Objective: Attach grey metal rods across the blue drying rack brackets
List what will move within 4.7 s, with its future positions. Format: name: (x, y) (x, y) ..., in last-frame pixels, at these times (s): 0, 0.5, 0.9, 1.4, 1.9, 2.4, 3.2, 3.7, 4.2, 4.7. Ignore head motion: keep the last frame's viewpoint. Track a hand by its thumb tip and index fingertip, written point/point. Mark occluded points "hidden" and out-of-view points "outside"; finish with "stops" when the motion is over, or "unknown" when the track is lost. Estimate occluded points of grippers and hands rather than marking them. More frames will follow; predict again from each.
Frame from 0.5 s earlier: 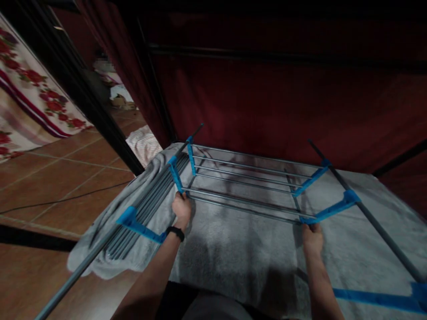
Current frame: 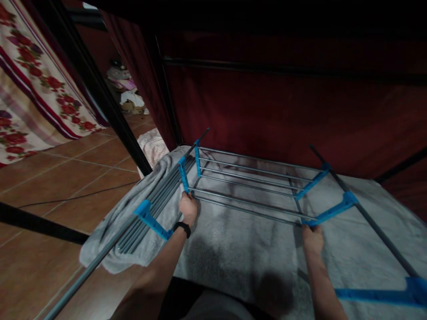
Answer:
left hand: (189, 194)/(190, 194) (193, 201)/(192, 193) (234, 214)/(241, 209) (236, 209)/(243, 207) (234, 209)/(243, 208) (235, 209)/(244, 208) (239, 210)/(243, 209) (241, 209)/(244, 208) stops
right hand: (306, 226)/(307, 226) (305, 229)/(306, 221) (304, 235)/(306, 223) (304, 228)/(305, 225) stops

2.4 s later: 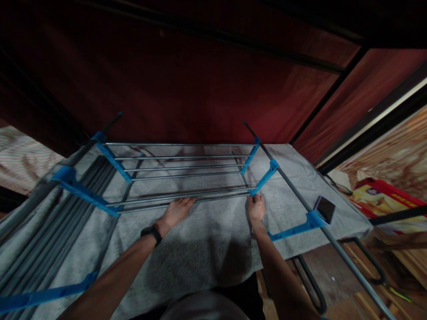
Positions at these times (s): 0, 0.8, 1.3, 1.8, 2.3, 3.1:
left hand: (186, 207)/(196, 202) (191, 206)/(196, 203) (193, 205)/(197, 201) stops

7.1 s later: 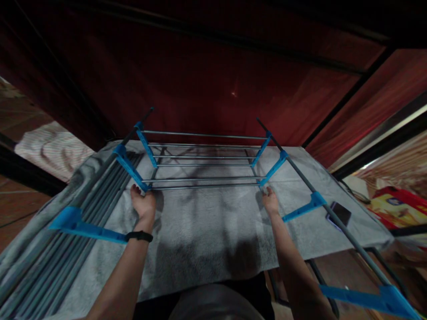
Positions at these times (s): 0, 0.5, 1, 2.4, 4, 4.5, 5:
right hand: (262, 192)/(262, 188) (262, 196)/(261, 194) (257, 201)/(259, 194) (247, 216)/(245, 207) stops

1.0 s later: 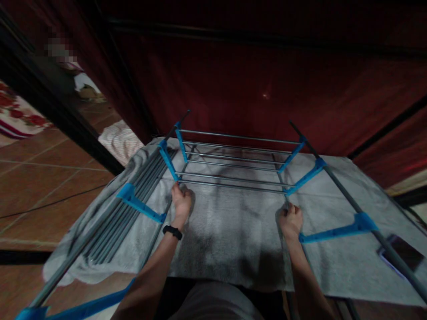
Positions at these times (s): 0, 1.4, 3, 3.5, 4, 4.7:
grey metal rod: hidden (122, 224) hidden hidden hidden (235, 224)
left hand: (186, 192)/(181, 181) (121, 240)/(125, 232) unknown
right hand: (281, 210)/(285, 203) (267, 224)/(267, 214) (268, 222)/(266, 214) (268, 223)/(267, 214) (268, 221)/(266, 214) (280, 219)/(278, 219)

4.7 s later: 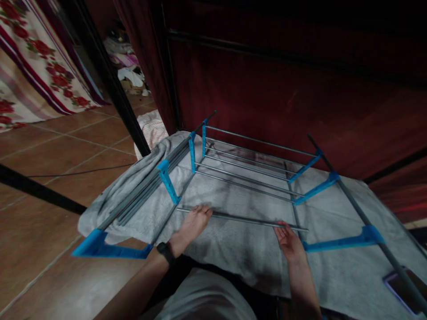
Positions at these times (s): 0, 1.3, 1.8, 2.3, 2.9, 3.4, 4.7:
grey metal rod: (242, 220) (248, 213) (248, 212) (245, 213) (245, 207) (242, 205) (234, 194)
left hand: (206, 216)/(210, 218) (222, 208)/(226, 207) (221, 208)/(229, 205) (222, 209)/(230, 208) (228, 204)/(237, 204) (227, 205)/(235, 205) (233, 195)/(235, 194)

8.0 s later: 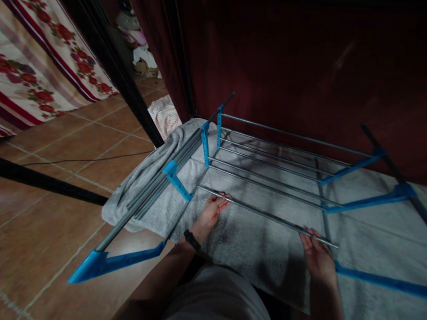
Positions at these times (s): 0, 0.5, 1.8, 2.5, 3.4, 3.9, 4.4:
grey metal rod: (263, 213) (260, 213) (256, 207) (242, 153) (257, 203) (253, 209) (257, 212)
left hand: (226, 197)/(223, 195) (230, 199)/(225, 199) (257, 205)/(251, 203) (292, 212)/(293, 200) (248, 204)/(253, 205) (247, 211)/(250, 210) (225, 201)/(230, 201)
right hand: (312, 235)/(315, 235) (308, 231)/(307, 232) (302, 233)/(305, 238) (285, 225)/(285, 221) (300, 224)/(299, 221) (306, 228)/(308, 230) (310, 232)/(313, 237)

